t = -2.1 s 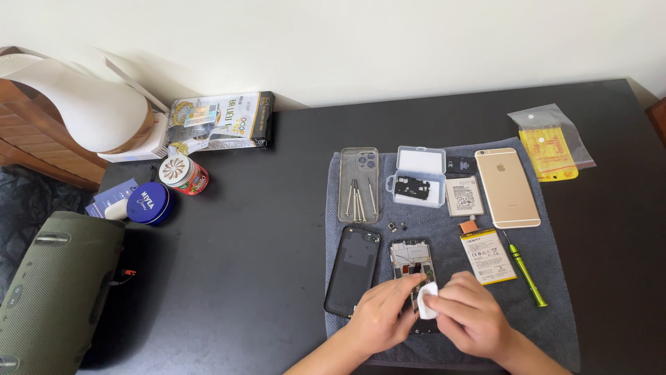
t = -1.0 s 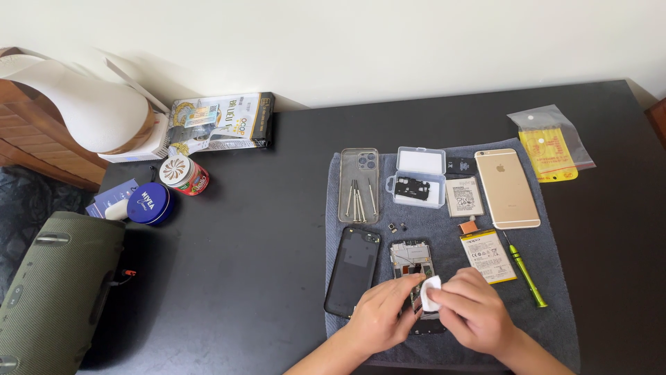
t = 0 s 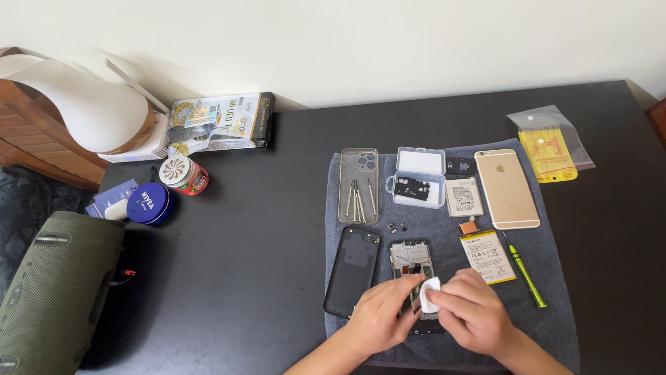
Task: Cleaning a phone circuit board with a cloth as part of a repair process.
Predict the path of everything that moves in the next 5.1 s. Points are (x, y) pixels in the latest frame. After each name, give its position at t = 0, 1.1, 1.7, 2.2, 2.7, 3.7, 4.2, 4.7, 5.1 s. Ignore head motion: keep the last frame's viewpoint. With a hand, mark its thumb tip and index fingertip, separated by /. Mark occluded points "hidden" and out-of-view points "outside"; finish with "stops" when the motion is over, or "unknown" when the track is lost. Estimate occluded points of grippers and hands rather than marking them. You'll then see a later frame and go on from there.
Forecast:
white cleaning cloth: (429, 295) (428, 294) (427, 300) (425, 298) (424, 299) (424, 298) (427, 294) (428, 291) (440, 286)

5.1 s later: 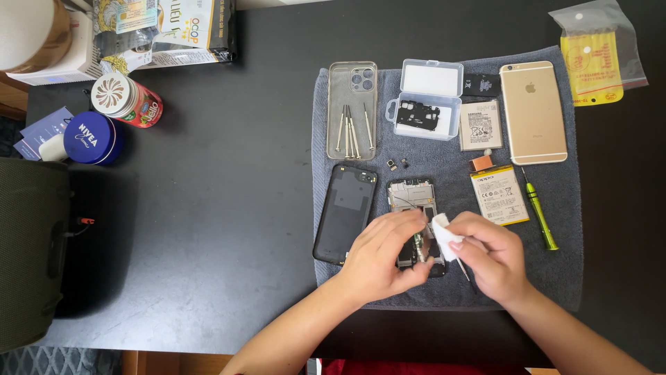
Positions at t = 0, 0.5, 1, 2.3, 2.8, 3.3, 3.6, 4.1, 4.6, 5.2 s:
white cleaning cloth: (446, 237) (442, 238) (454, 226) (444, 239) (442, 248) (444, 243) (464, 239) (442, 250) (440, 260) (440, 254)
left hand: (432, 258)/(426, 221) (427, 252)/(429, 217) (432, 258)/(423, 221) (431, 277)/(425, 234) (431, 280)/(425, 234) (431, 282)/(424, 235) (430, 281)/(424, 237) (432, 280)/(427, 234) (432, 268)/(435, 227) (432, 269)/(432, 232)
right hand: (454, 241)/(440, 241) (436, 250)/(432, 252) (452, 232)/(447, 236) (458, 247)/(444, 236) (454, 258)/(442, 243) (456, 252)/(445, 240) (478, 246)/(463, 236) (455, 260)/(443, 245) (453, 269)/(439, 255) (452, 263)/(439, 251)

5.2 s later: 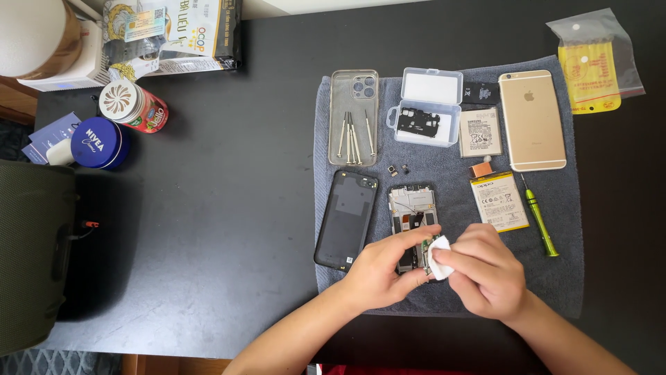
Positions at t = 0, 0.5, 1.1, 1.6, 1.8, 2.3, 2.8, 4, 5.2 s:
white cleaning cloth: (439, 257) (439, 259) (438, 269) (456, 245) (444, 255) (439, 263) (441, 252) (443, 263) (442, 257)
left hand: (431, 273)/(431, 235) (434, 277)/(437, 239) (426, 271)/(423, 235) (430, 275)/(418, 238) (429, 275)/(417, 237) (427, 272)/(415, 239) (428, 274)/(418, 242) stops
right hand: (451, 266)/(438, 255) (451, 271)/(438, 254) (452, 279)/(434, 265) (471, 253)/(454, 242) (457, 264)/(440, 254) (454, 269)/(437, 261) (453, 256)/(439, 248) (455, 270)/(440, 259) (453, 263)/(440, 254)

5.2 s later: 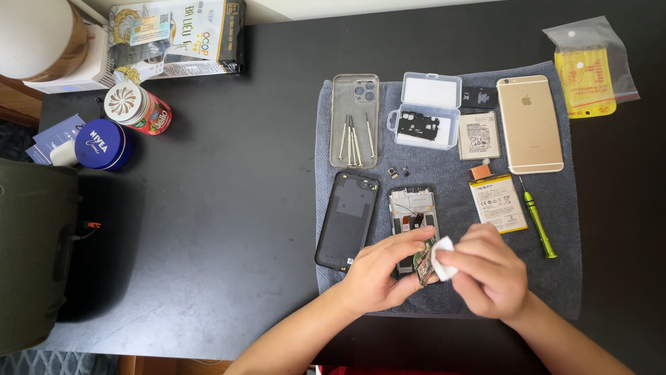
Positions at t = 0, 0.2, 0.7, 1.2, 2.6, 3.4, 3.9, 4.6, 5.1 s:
white cleaning cloth: (442, 258) (443, 265) (443, 260) (443, 255) (456, 253) (467, 247) (448, 255) (464, 239) (440, 253)
green phone circuit board: (426, 262) (426, 263) (425, 263) (425, 262) (431, 248) (434, 245) (427, 262) (422, 254) (425, 262)
left hand: (434, 281)/(421, 247) (431, 278)/(422, 246) (434, 280)/(422, 246) (434, 279)/(421, 246) (427, 253)/(427, 230) (434, 269)/(416, 230) (436, 279)/(423, 246) (433, 274)/(419, 234) (434, 276)/(422, 240)
right hand: (454, 265)/(440, 256) (455, 274)/(440, 261) (454, 265)/(440, 257) (454, 258)/(440, 253) (441, 269)/(445, 251) (460, 244)/(460, 253) (442, 253)/(432, 257) (471, 239)/(466, 244) (452, 263)/(438, 248)

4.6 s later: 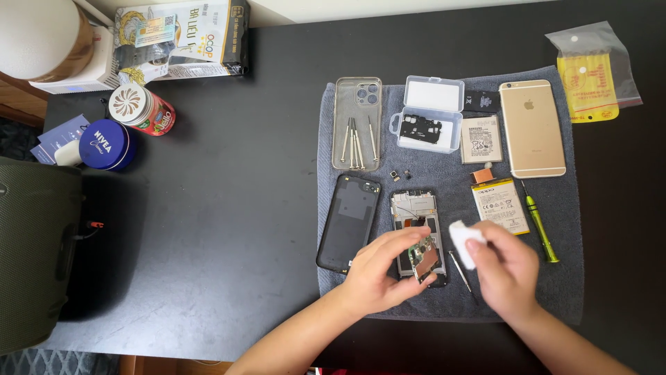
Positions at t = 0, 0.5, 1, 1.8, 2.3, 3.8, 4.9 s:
white cleaning cloth: (465, 243) (441, 256) (439, 267) (442, 268) (444, 274) (442, 275) (443, 268)
green phone circuit board: (424, 257) (426, 265) (424, 264) (430, 269) stops
left hand: (433, 277)/(420, 238) (435, 279)/(424, 243) (428, 273)/(429, 239) (429, 281)/(438, 244) stops
right hand: (472, 242)/(467, 247) (453, 266)/(439, 252) (448, 277)/(435, 263) (451, 281)/(439, 265) (455, 290)/(440, 272) (452, 287)/(438, 273) (453, 279)/(439, 264)

